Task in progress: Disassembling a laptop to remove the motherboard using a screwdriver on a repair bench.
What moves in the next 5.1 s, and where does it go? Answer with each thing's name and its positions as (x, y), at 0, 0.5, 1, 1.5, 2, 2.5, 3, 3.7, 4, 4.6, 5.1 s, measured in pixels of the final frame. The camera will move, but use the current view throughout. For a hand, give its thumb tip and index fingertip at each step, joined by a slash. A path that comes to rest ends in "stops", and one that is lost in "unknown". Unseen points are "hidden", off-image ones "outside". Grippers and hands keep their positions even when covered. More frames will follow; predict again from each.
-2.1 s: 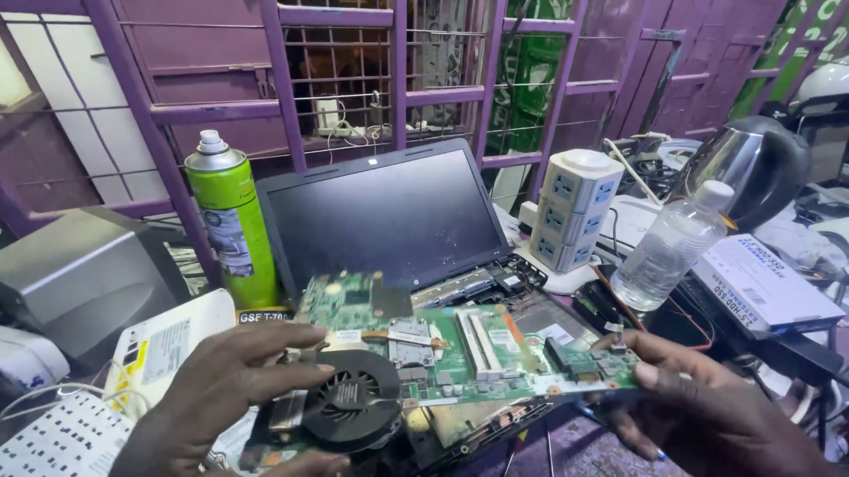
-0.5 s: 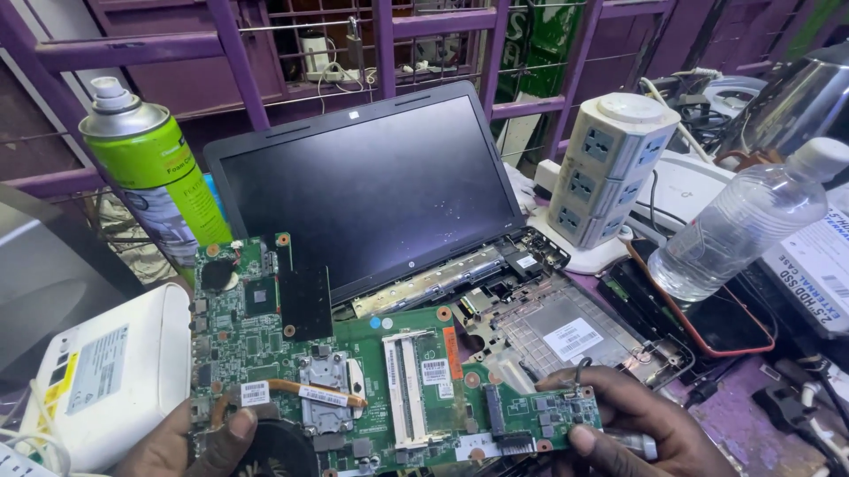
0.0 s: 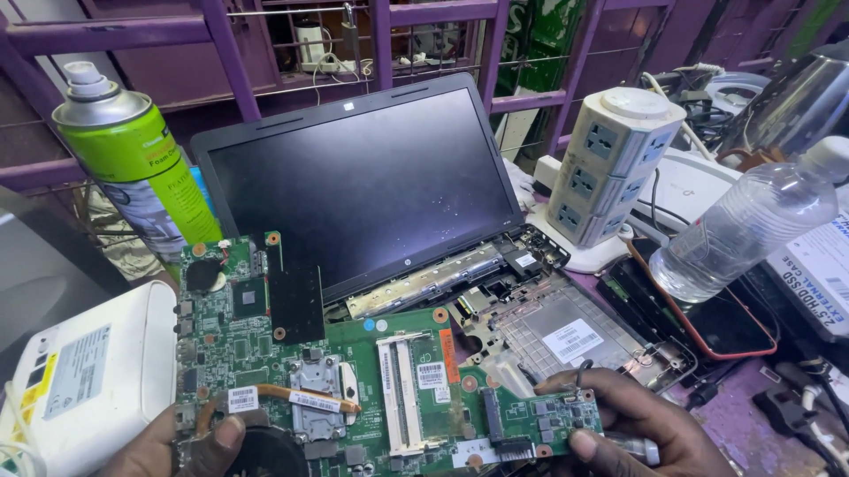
green laptop motherboard with fan: (352, 384) (330, 361) (303, 328) (305, 342) (309, 343) (313, 341) (321, 350) (324, 363) stops
clear-handled screwdriver: (631, 449) (608, 377) (528, 288) (550, 303) (553, 304) (549, 299) (550, 285) (545, 282) (536, 283) (529, 289) (525, 291)
left hand: (228, 403)/(177, 344) (227, 399)/(220, 358) (233, 361)/(207, 378) (254, 406)/(196, 363) (256, 410)/(190, 361) (247, 408)/(191, 360) (226, 405)/(205, 377) (243, 401)/(183, 390) (244, 412)/(167, 392) (246, 421)/(172, 395) (249, 409)/(170, 386)
right hand: (572, 437)/(543, 388) (563, 384)/(542, 312) (496, 301)/(461, 228) (509, 331)/(488, 286) (512, 333)/(497, 294) (511, 328)/(489, 288) (538, 288)/(501, 286) (549, 264)/(552, 259) (538, 263)/(541, 266) (528, 267)/(538, 269) (524, 268)/(538, 270)

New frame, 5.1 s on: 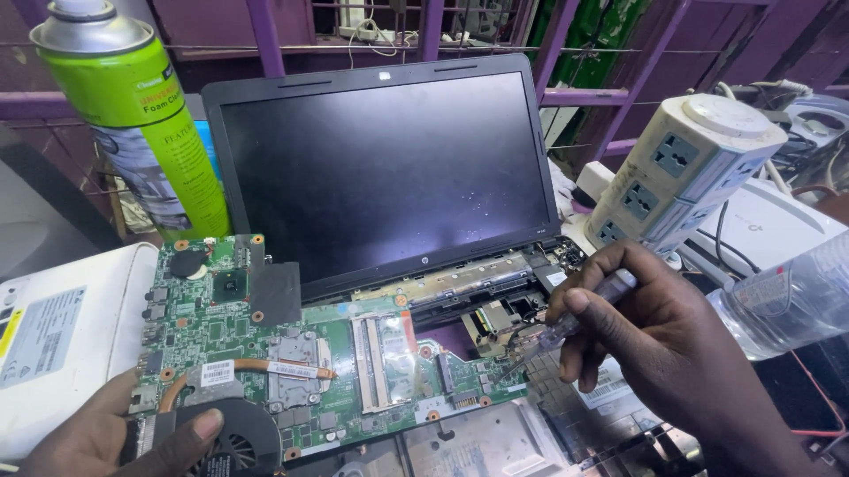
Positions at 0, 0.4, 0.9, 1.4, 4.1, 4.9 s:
green laptop motherboard with fan: (328, 362) (329, 362) (329, 361) (329, 361) hidden (285, 342)
clear-handled screwdriver: (568, 325) (569, 321) (577, 318) (578, 321) (608, 293) (534, 320)
right hand: (571, 297)/(586, 302) (568, 298)/(580, 307) (634, 253)/(555, 280) (638, 264)/(557, 248) (563, 288)/(569, 272) (506, 339)/(496, 307)

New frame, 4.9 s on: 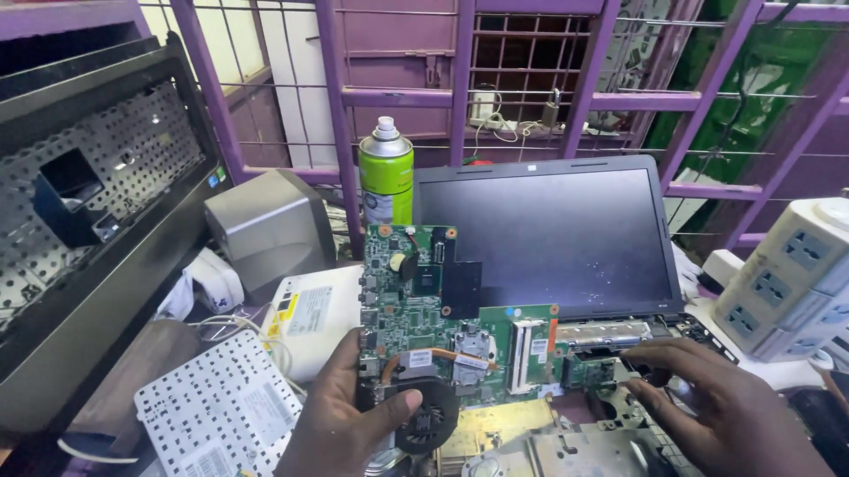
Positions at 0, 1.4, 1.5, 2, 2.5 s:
green laptop motherboard with fan: (471, 344) (458, 357) (458, 354) (467, 369) (473, 373)
clear-handled screwdriver: (658, 379) outside outside outside outside
left hand: (418, 387)/(395, 314) (375, 343)/(369, 319) (374, 343)/(352, 324) (376, 352)/(384, 325) (380, 354)/(385, 321)
right hand: (631, 390)/(621, 363) outside outside outside outside

